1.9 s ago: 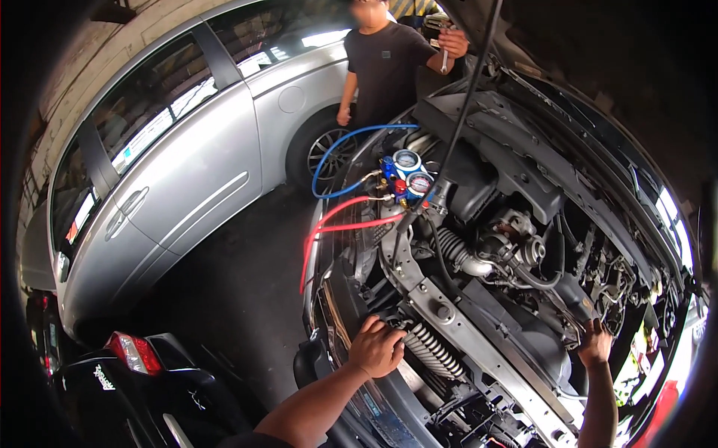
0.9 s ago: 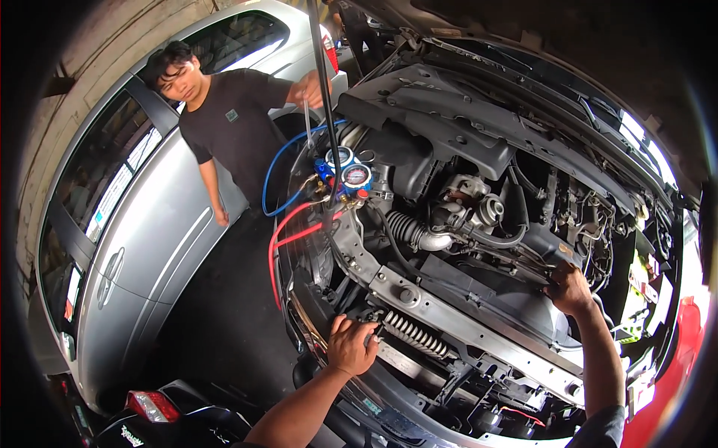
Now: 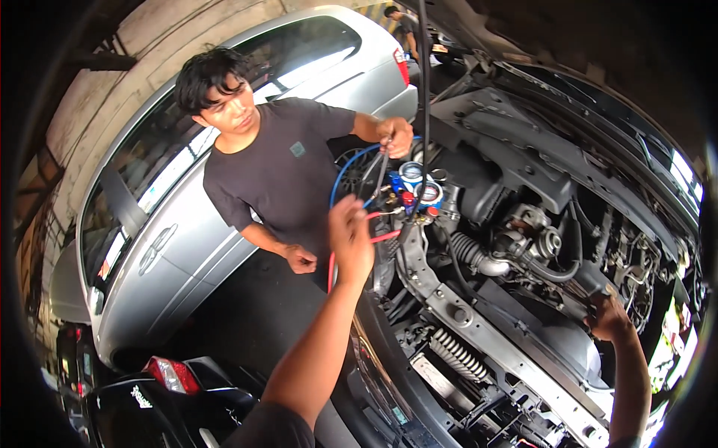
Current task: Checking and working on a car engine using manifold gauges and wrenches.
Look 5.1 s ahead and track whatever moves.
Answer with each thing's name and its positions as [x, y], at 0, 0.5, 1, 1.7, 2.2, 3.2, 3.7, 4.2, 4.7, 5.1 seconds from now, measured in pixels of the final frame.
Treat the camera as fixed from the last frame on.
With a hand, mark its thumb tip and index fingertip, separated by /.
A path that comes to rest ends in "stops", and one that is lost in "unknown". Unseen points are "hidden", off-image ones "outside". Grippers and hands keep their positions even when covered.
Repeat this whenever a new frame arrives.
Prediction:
silver combination wrench: [383, 171] [369, 204] [356, 244] [524, 281] [532, 277] [529, 276] stops
long metal pry bar with dark handle: [561, 293] [562, 300] [564, 301] [570, 300] [573, 294] [576, 308] [574, 297] [575, 288] [576, 294] [572, 296]
left hand: [363, 213]/[354, 200] [377, 211]/[386, 210] [372, 260]/[385, 257] [520, 286]/[529, 270] [519, 281]/[534, 270] [521, 276]/[526, 266] stops
right hand: [590, 320]/[595, 299] [598, 312]/[597, 302] [601, 312]/[597, 300] [597, 319]/[593, 303] [601, 313]/[595, 300] [592, 331]/[600, 329] [590, 319]/[597, 312] [607, 301]/[601, 288] [605, 313]/[600, 287] [598, 317]/[598, 297]

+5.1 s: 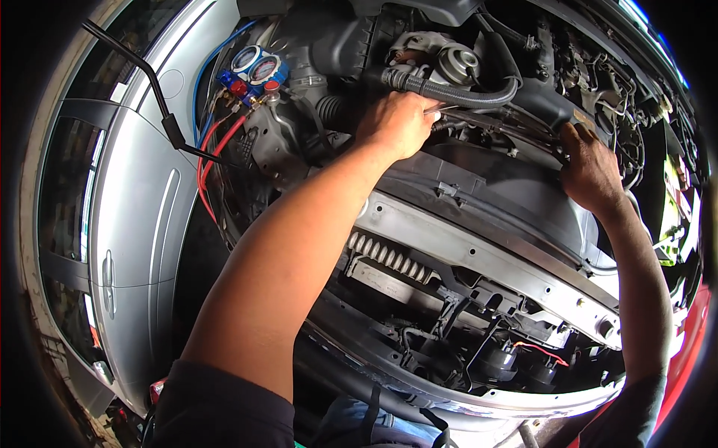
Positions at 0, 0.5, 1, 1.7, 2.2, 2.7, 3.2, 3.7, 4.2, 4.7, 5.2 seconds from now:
silver combination wrench: [435, 109] [438, 110] [436, 129] [438, 129] [437, 121] [439, 121] [456, 117] [389, 129] [288, 271] [281, 257] [235, 214]
long metal pry bar with dark handle: [525, 134] [526, 136] [526, 138] [525, 134] [520, 129] [529, 132] [578, 140] [578, 252] [441, 298] [288, 269] [238, 228]
left hand: [434, 116]/[439, 106] [433, 117]/[436, 108] [417, 128]/[436, 111] [421, 127]/[435, 110] [419, 124]/[432, 109] [421, 123]/[438, 106] [440, 122]/[458, 109] [377, 148]/[383, 129] [297, 285]/[307, 281] [292, 263]/[291, 259] [243, 221]/[232, 214]
right hand: [577, 162]/[567, 131] [578, 167]/[565, 146] [577, 161]/[562, 142] [574, 163]/[557, 132] [576, 158]/[556, 128] [581, 150]/[562, 126] [628, 167]/[620, 153] [587, 325]/[595, 307] [444, 379]/[438, 361] [397, 306]/[396, 281] [461, 149]/[448, 110]

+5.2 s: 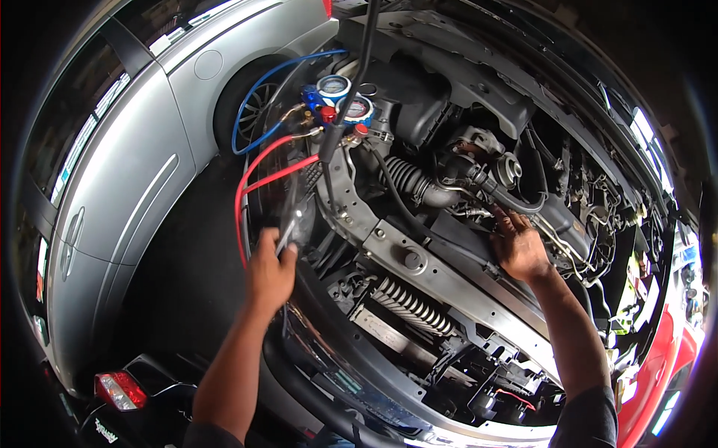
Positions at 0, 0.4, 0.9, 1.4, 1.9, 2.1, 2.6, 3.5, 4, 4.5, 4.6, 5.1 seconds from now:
silver combination wrench: [285, 237] [311, 171] hidden hidden hidden [306, 175] [359, 323] [389, 308] stops
long metal pry bar with dark handle: [285, 252] [304, 181] hidden hidden hidden hidden [371, 329] [537, 241] [536, 240] [533, 235] [533, 230] [546, 224]
left hand: [293, 247]/[281, 235] [310, 182]/[303, 166] [309, 177]/[304, 153] [315, 173]/[306, 156] [319, 173]/[305, 163] [306, 186]/[294, 179] [380, 337]/[387, 346] [386, 309]/[383, 303] stops
right hand: [497, 237]/[497, 206] [488, 222]/[489, 193] [482, 213]/[481, 197] [507, 244]/[507, 217] [494, 370]/[498, 355] [473, 379]/[475, 366] [368, 406]/[376, 402] [561, 275]/[567, 271] [560, 267]/[565, 258] [564, 265]/[555, 236] [565, 262]/[556, 237] [581, 245]/[570, 228]

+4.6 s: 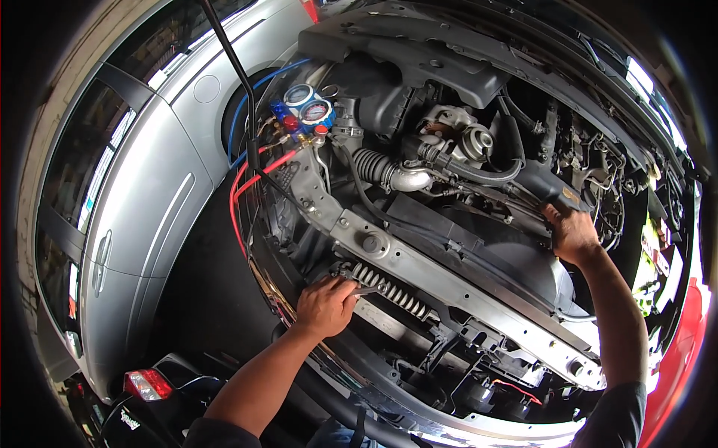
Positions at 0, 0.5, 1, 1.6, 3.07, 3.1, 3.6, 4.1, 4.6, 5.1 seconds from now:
silver combination wrench: [361, 291] [362, 290] [362, 290] [363, 295] [360, 287] [361, 287] [506, 375] [533, 407] [516, 397] [557, 306]
long metal pry bar with dark handle: [518, 204] [532, 196] [548, 205] [566, 345] [436, 359] [436, 361] [443, 350] [301, 301] [277, 212] [281, 225]
left hand: [354, 293]/[353, 287] [354, 292]/[355, 285] [355, 293]/[356, 286] [358, 298]/[357, 290] [360, 290]/[359, 285] [366, 292]/[367, 287] [446, 354]/[429, 328] [314, 302]/[307, 284] [289, 219]/[286, 197] [291, 234]/[278, 200]
right hand: [559, 236]/[546, 208] [575, 215]/[561, 196] [595, 214]/[584, 191] [529, 389]/[541, 373] [414, 395]/[450, 381] [414, 394]/[450, 379] [492, 380]/[488, 369] [520, 408]/[516, 398] [509, 403]/[505, 396] [562, 323]/[561, 326]

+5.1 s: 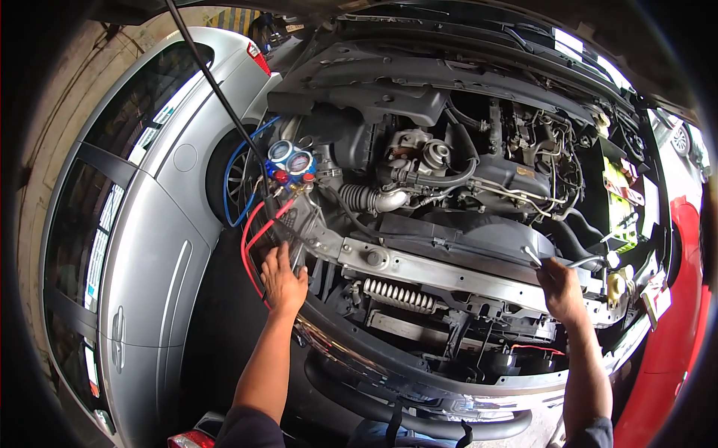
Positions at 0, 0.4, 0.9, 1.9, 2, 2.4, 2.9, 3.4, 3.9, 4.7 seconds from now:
left hand: [305, 269]/[288, 243] [357, 214]/[340, 200] stops
right hand: [545, 273]/[545, 275] [512, 216]/[510, 214] [491, 216]/[495, 220] [482, 222]/[480, 217] [482, 217]/[482, 217] [476, 206]/[482, 219] [474, 202]/[482, 219] [480, 196]/[482, 222] stops

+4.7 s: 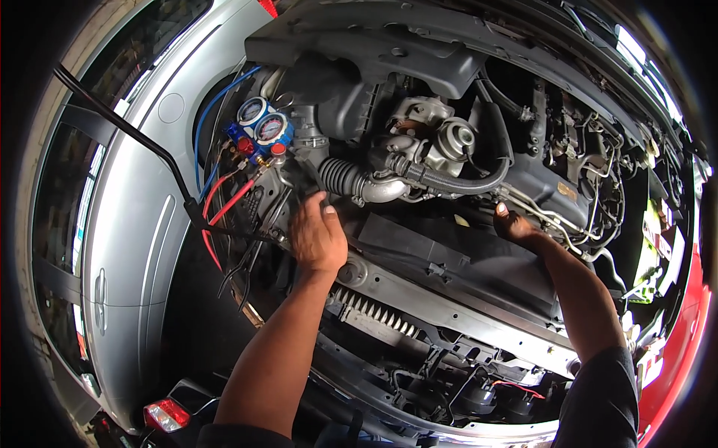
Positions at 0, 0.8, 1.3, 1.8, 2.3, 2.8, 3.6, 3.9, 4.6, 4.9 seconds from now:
silver combination wrench: hidden hidden hidden hidden hidden [496, 220] hidden hidden hidden [582, 256]
left hand: [329, 207]/[321, 192] [513, 182]/[543, 162] [500, 192]/[534, 160] [497, 197]/[534, 158] [497, 196]/[532, 156] [495, 187]/[531, 155] [507, 197]/[523, 171] [492, 218]/[480, 215] [482, 213]/[476, 206] [476, 199]/[464, 203]
right hand: [497, 203]/[502, 229] [491, 219]/[484, 216] [493, 210]/[482, 212] [493, 201]/[490, 234] [494, 206]/[491, 204] [496, 231]/[495, 224] [530, 199]/[528, 198] [504, 196]/[503, 194] [524, 214]/[519, 206] [594, 293]/[597, 285]

